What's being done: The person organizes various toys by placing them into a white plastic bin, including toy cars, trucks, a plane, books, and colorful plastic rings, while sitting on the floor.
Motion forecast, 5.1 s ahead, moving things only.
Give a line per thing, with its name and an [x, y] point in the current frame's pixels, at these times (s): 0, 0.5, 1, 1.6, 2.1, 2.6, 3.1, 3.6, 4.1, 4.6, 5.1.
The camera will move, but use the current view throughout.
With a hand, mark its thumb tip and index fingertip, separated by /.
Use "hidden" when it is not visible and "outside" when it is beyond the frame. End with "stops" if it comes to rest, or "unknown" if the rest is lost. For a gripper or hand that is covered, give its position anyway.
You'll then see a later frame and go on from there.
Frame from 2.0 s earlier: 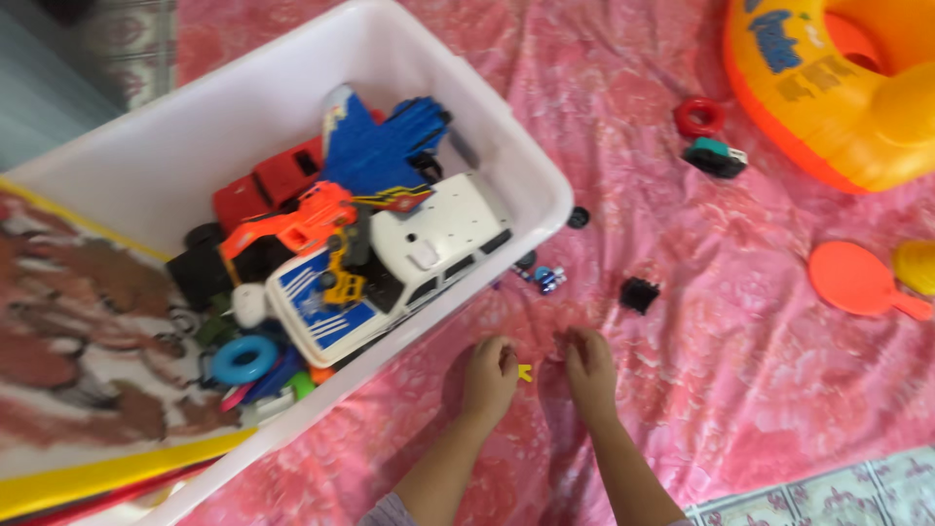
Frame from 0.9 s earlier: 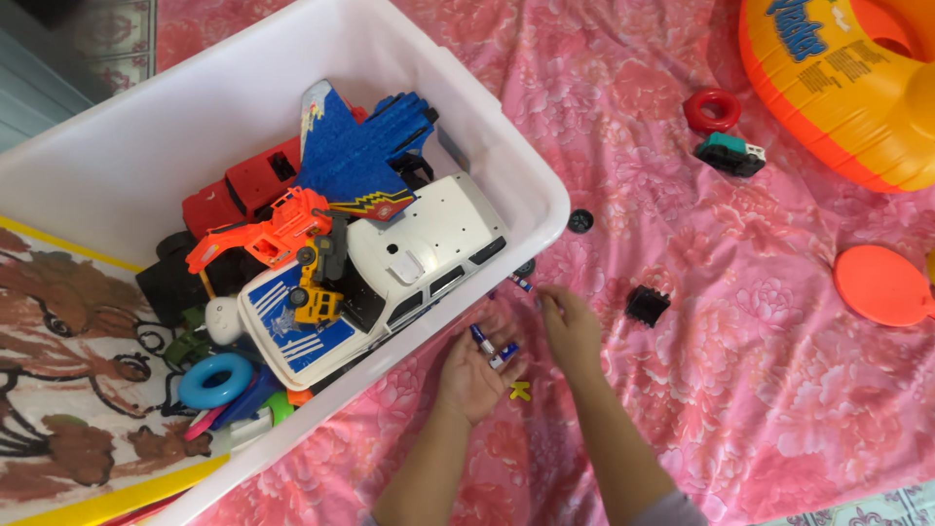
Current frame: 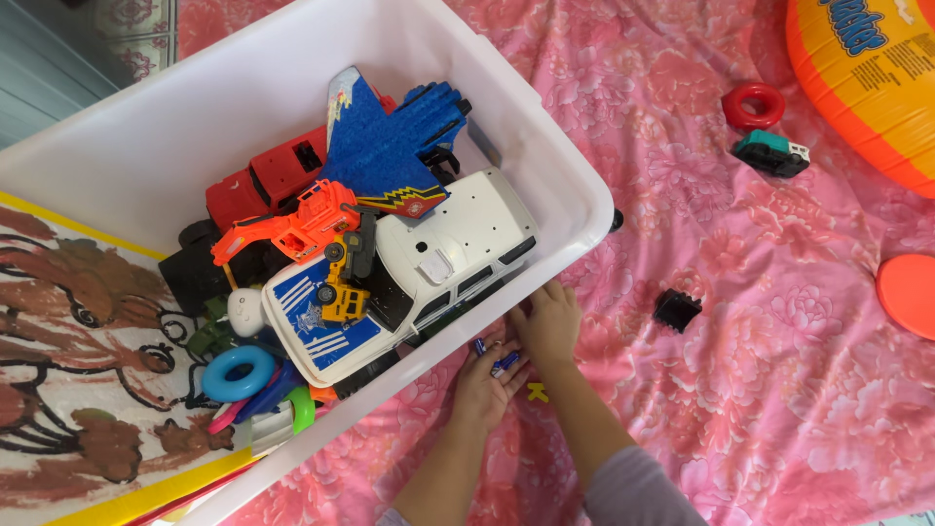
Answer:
bunch of blue batteries: [498, 358] [498, 360] [455, 369] [441, 450] outside outside outside outside outside outside outside
small purple flashlight with strap: [544, 287] [544, 287] [544, 287] [499, 367] outside outside outside outside outside outside outside
yellow letter K: [536, 392] [536, 392] [534, 390] [553, 387] [570, 384] stops
left hand: [497, 347]/[499, 333] [498, 351]/[497, 337] [453, 359]/[452, 351] [433, 441]/[433, 423] outside outside outside outside outside outside outside
right hand: [512, 304]/[525, 293] [516, 299]/[524, 292] [547, 378]/[551, 378] [515, 386]/[511, 378] outside outside outside outside outside outside outside

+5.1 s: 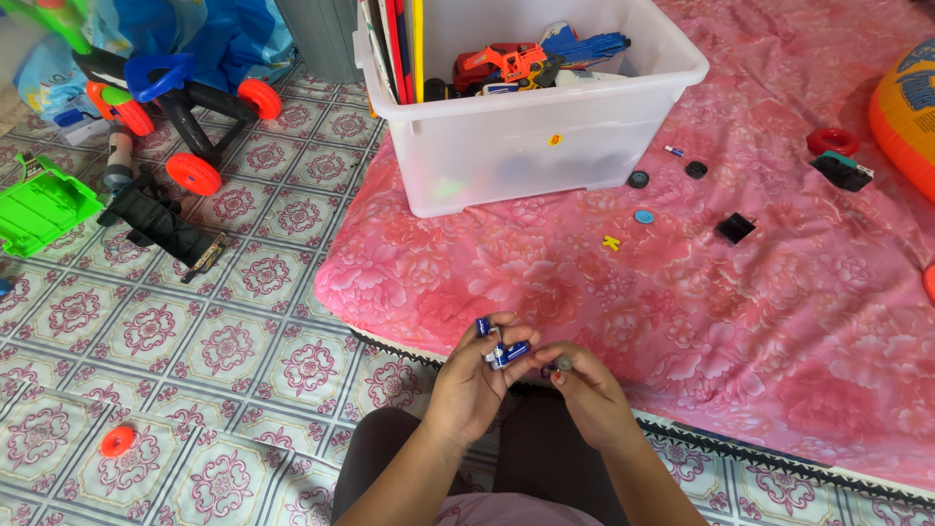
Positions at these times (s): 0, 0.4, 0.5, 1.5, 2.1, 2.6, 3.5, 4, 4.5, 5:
bunch of blue batteries: [503, 346] [504, 345] [505, 344] [497, 167] [474, 100] hidden hidden hidden hidden hidden
small purple flashlight with strap: [560, 365] [561, 364] [561, 363] [557, 163] [489, 109] [490, 96] hidden hidden hidden hidden
yellow letter K: [611, 243] [611, 243] [611, 243] hidden hidden hidden hidden [553, 112] [449, 104] hidden
light blue round cap: [644, 216] [644, 216] [644, 216] [644, 216] [644, 216] [644, 216] [619, 219] [578, 115] hidden hidden
left hand: [489, 334]/[507, 318] [490, 332]/[510, 315] [490, 332]/[510, 315] [505, 179]/[508, 151] [468, 110]/[465, 97] [479, 110]/[461, 80] [584, 253]/[586, 250] [546, 112]/[552, 113] [460, 119]/[468, 122] [540, 132]/[565, 133]
right hand: [559, 375]/[544, 359] [557, 372]/[544, 359] [557, 371]/[543, 358] [557, 198]/[554, 183] [492, 108]/[486, 100] [490, 98]/[479, 83] [613, 236]/[619, 228] [588, 137]/[587, 129] [515, 100]/[509, 89] [606, 144]/[581, 144]

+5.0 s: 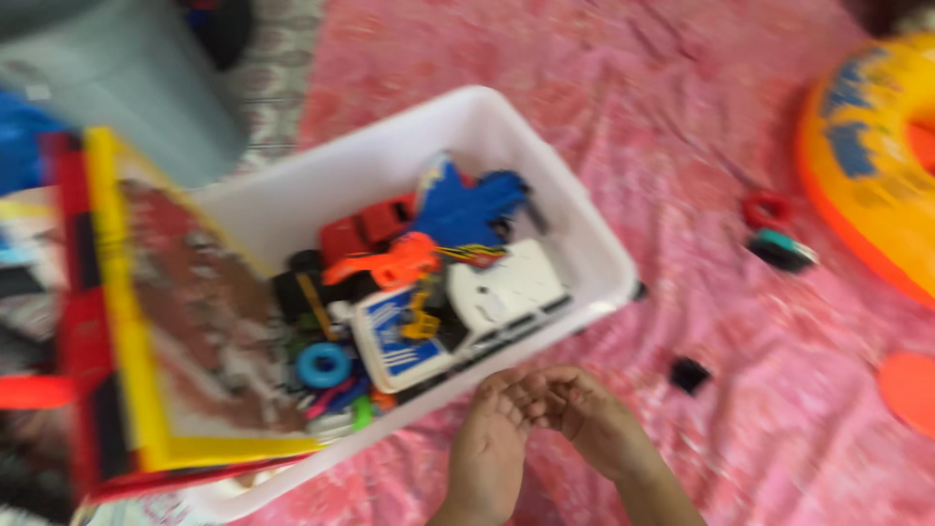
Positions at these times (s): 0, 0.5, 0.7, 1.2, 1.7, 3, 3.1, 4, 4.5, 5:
white plastic storage bin: [394, 292] [394, 292] [394, 292] [394, 292] [394, 292] [428, 289] [427, 288] [445, 278] [434, 281] [437, 290]
black plastic toy part: [688, 376] [693, 383] [689, 385] [643, 395] [483, 372] hidden hidden hidden hidden hidden
small orange toy piece: hidden hidden hidden hidden hidden [529, 382] [529, 382] [529, 382] [528, 379] [527, 418]
left hand: [485, 393]/[518, 375] [608, 397]/[638, 402] [600, 396]/[626, 400] [626, 415]/[628, 384] [469, 395]/[470, 383] [423, 394]/[419, 388] [423, 382]/[420, 375] [450, 390]/[444, 374] [521, 435]/[494, 391] [502, 455]/[486, 412]
right hand: [577, 391]/[542, 378] [672, 400]/[695, 368] [675, 395]/[699, 370] [686, 389]/[632, 398] [503, 381]/[480, 357] [547, 330]/[541, 321] [543, 329]/[538, 314] [550, 347]/[552, 319] [540, 408]/[527, 383] [523, 423]/[530, 399]

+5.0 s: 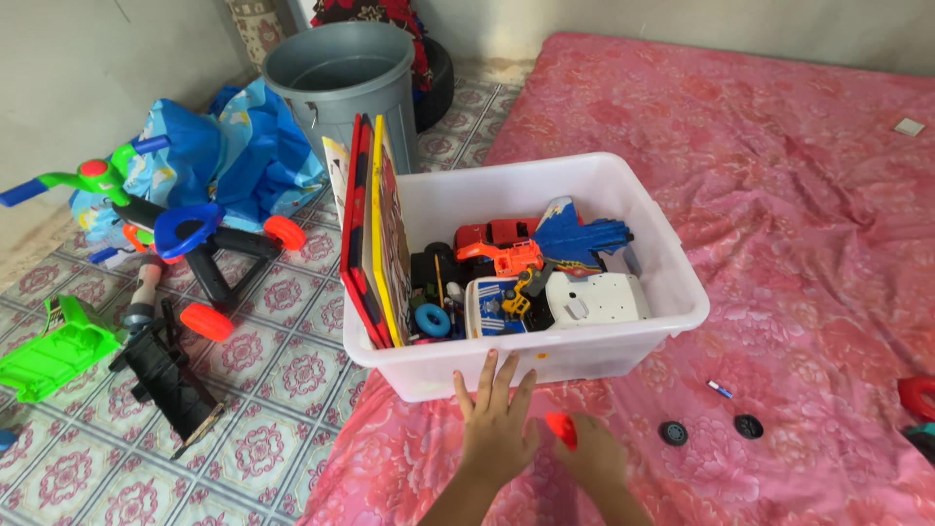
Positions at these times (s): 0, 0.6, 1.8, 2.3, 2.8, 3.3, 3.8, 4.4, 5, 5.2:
small orange toy piece: [561, 428] [456, 331] hidden hidden hidden hidden hidden hidden hidden hidden
black toy wheel: [672, 432] [672, 432] [671, 441] [660, 420] [664, 416] [662, 422] [602, 402] hidden hidden hidden
black toy wheel: [748, 425] [748, 425] [748, 425] [724, 406] [711, 393] [699, 408] [681, 430] [489, 308] hidden hidden
single blue and white battery: [720, 389] [720, 389] [720, 389] [720, 389] [720, 389] [707, 394] [687, 400] hidden hidden hidden
left hand: [531, 420]/[529, 373] [496, 386]/[475, 337] [648, 436]/[654, 434] [648, 425]/[651, 420] [647, 419]/[648, 418] [648, 422]/[648, 420] [580, 411]/[585, 398] [402, 344]/[430, 328] [592, 412]/[617, 407] [728, 483]/[750, 488]
right hand: [556, 439]/[569, 421] [527, 327]/[503, 321] [685, 453]/[682, 435] [709, 424]/[737, 402] [700, 397]/[715, 376] [687, 416]/[683, 393] [724, 420]/[679, 391] [545, 296]/[488, 310] [694, 409]/[648, 393] [838, 521]/[790, 489]

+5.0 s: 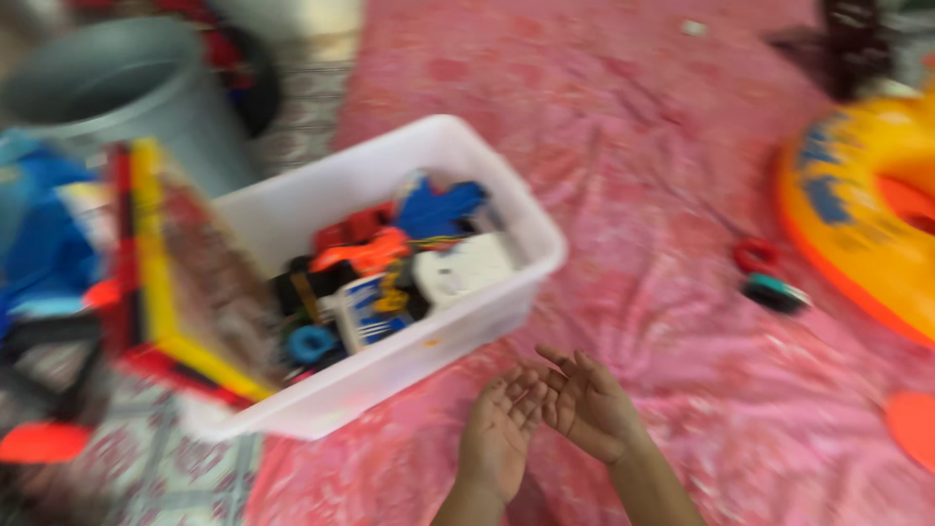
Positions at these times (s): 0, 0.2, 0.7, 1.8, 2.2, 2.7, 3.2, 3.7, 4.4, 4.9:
left hand: [495, 385]/[517, 371] [624, 401]/[641, 397] [712, 494]/[715, 434] outside outside outside outside outside outside outside
right hand: [579, 351]/[538, 350] [708, 399]/[670, 386] [728, 485]/[758, 457] outside outside outside outside outside outside outside

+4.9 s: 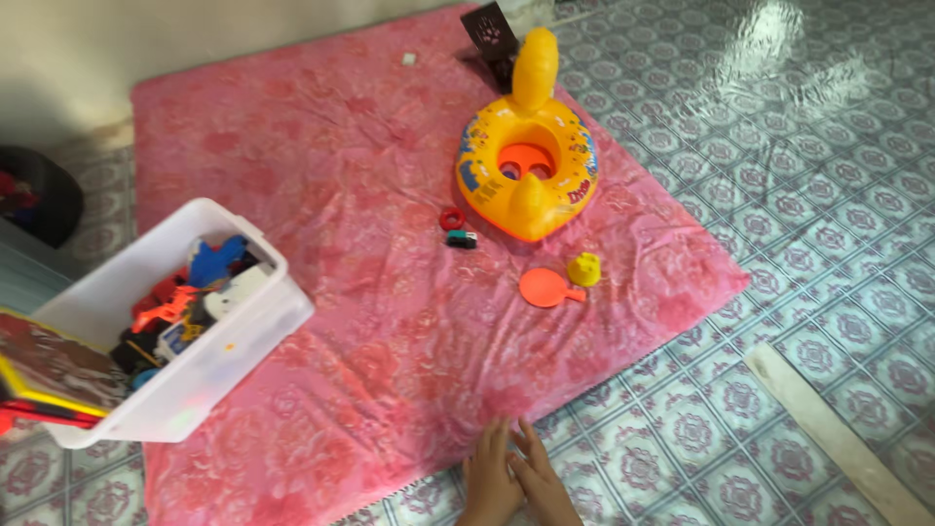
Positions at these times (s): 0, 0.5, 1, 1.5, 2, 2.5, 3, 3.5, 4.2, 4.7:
orange plastic paddle: [546, 288] [546, 288] [546, 288] [531, 297] [444, 303] [421, 303] [402, 332] [235, 374] [105, 356] [105, 356]
teal and white toy truck: [462, 240] [462, 240] [462, 240] [462, 240] [462, 240] [474, 247] [446, 286] [281, 311] [87, 344] [87, 344]
left hand: [516, 459]/[504, 418] [567, 370]/[542, 335] [548, 330]/[540, 328] [510, 310]/[513, 324] [446, 309]/[451, 310] [429, 307]/[437, 306] [414, 337]/[431, 321] [250, 370]/[259, 359] [150, 365]/[170, 351] [295, 322]/[311, 317]
right hand: [515, 458]/[525, 424] [578, 354]/[577, 337] [572, 312]/[572, 302] [555, 308]/[556, 300] [494, 274]/[492, 263] [486, 262]/[484, 248] [463, 291]/[461, 292] [302, 309]/[297, 320] [202, 327]/[195, 334] [336, 297]/[331, 301]

